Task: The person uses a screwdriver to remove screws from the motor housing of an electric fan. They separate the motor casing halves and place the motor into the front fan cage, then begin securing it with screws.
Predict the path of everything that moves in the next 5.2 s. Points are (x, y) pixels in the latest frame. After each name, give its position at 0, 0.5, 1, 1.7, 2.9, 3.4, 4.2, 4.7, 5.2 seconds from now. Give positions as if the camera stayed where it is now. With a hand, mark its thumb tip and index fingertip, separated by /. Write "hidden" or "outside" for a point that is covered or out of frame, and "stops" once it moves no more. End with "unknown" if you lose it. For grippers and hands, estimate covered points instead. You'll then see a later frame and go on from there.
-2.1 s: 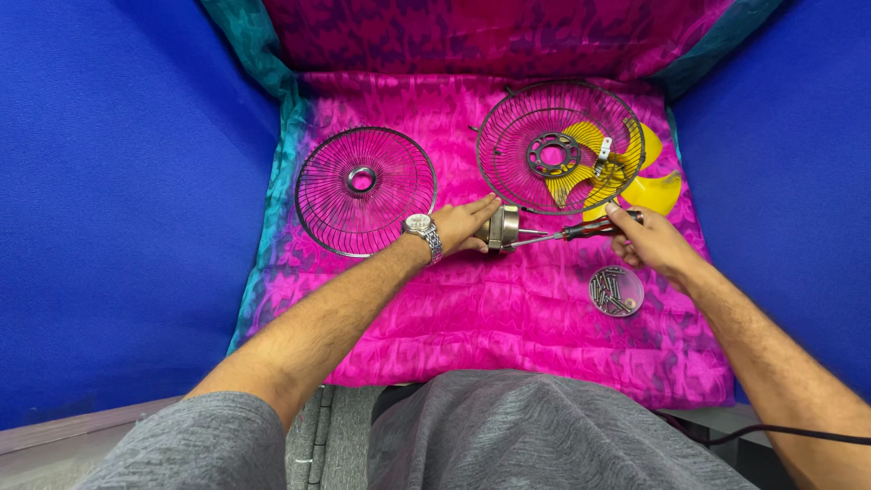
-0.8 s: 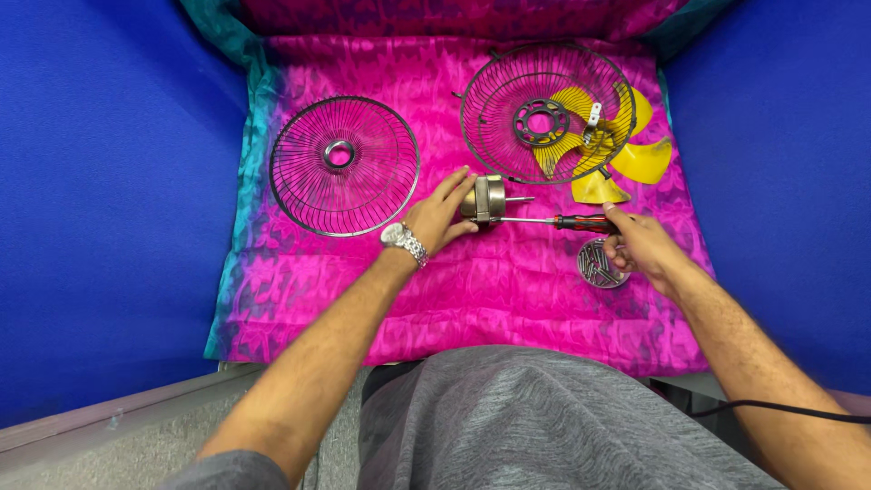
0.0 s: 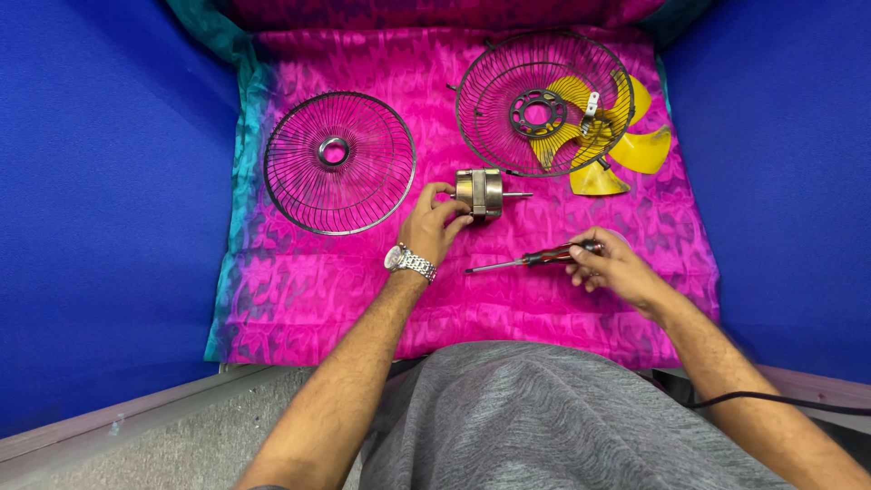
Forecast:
screwdriver with red and black handle: (535, 259) (545, 230) (554, 224) (551, 227) (552, 220) (552, 221) (548, 228) (548, 220) (547, 217)
left hand: (469, 221)/(462, 212) (456, 206)/(452, 202) (460, 204)/(452, 184) stops
right hand: (576, 251)/(571, 248) (595, 231)/(588, 228) (607, 231)/(598, 227) (610, 230)/(590, 234) (598, 234)/(601, 201) (590, 246)/(581, 214) (590, 229)/(585, 247) (587, 218)/(586, 223) (591, 222)/(600, 227)

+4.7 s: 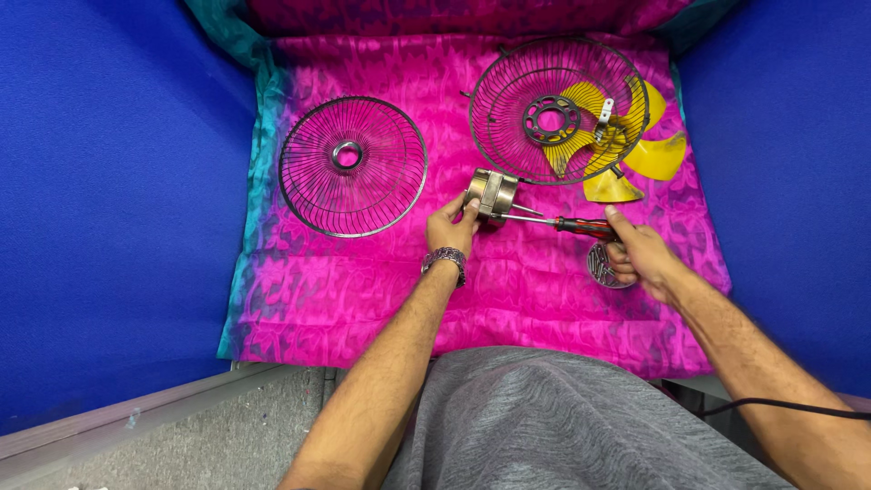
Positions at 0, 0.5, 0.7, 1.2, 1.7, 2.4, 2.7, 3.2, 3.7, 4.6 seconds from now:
right hand: (603, 221)/(601, 226) (606, 226)/(615, 231) (602, 223)/(609, 229) (604, 222)/(610, 239) (612, 222)/(615, 229) (605, 225)/(611, 244) (606, 225)/(611, 240) (606, 235)/(620, 213) (606, 212)/(611, 237) (598, 225)/(605, 257)

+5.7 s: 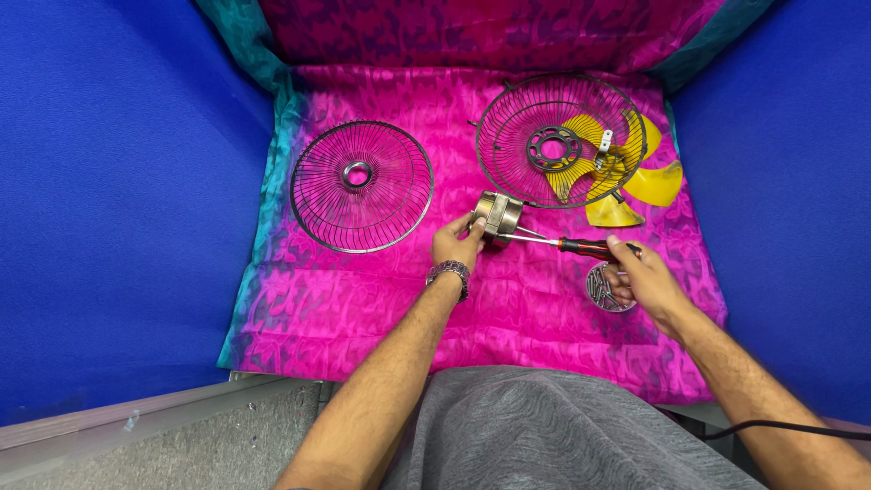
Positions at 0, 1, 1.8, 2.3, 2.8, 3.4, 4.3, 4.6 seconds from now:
right hand: (611, 241)/(606, 259) (611, 240)/(611, 260) (611, 251)/(620, 231) (607, 242)/(618, 268) (611, 238)/(617, 257) (611, 244)/(616, 268) (611, 250)/(614, 254) (611, 258)/(618, 258)

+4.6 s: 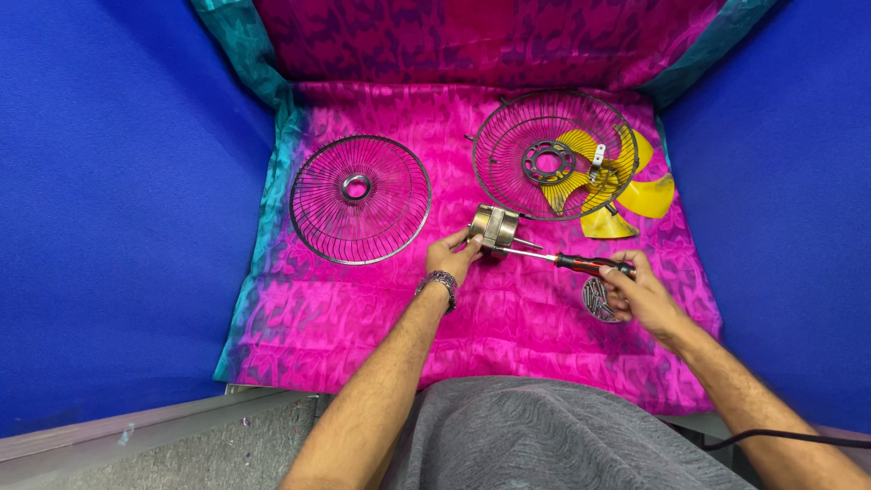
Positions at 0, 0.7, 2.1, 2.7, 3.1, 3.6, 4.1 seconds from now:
right hand: (607, 268)/(613, 267) (604, 250)/(612, 274) (605, 254)/(604, 271) (603, 254)/(611, 276) (602, 254)/(604, 279) (605, 260)/(608, 265) (604, 245)/(615, 265)

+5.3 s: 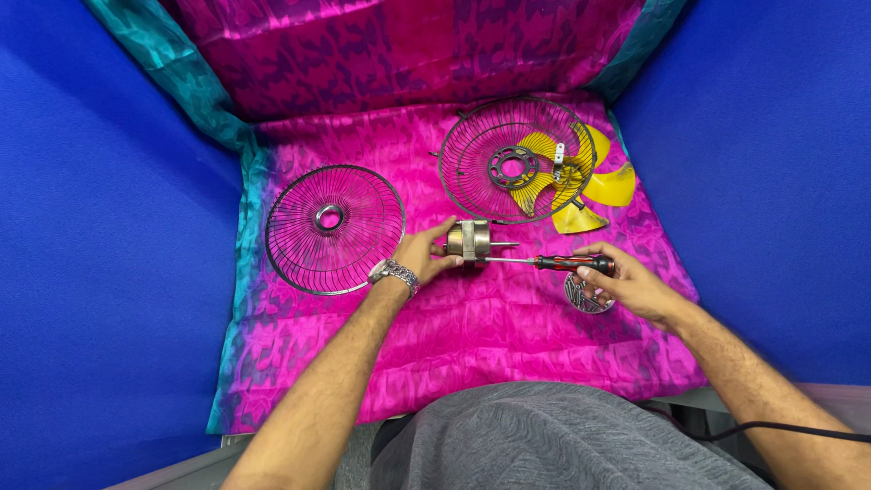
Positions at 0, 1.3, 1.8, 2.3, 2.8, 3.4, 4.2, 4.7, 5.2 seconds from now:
left hand: (460, 263)/(451, 213) (457, 268)/(448, 222) (455, 267)/(447, 220) (456, 273)/(455, 223) (457, 268)/(455, 220) (460, 272)/(458, 226) (460, 272)/(454, 223) (458, 269)/(452, 224) (461, 273)/(459, 230)
right hand: (583, 273)/(576, 260) (579, 246)/(588, 260) (568, 243)/(576, 252) (577, 257)/(577, 246) (581, 267)/(578, 254) (580, 270)/(574, 249) (586, 262)/(587, 271) (581, 253)/(584, 268) (581, 253)/(578, 259)

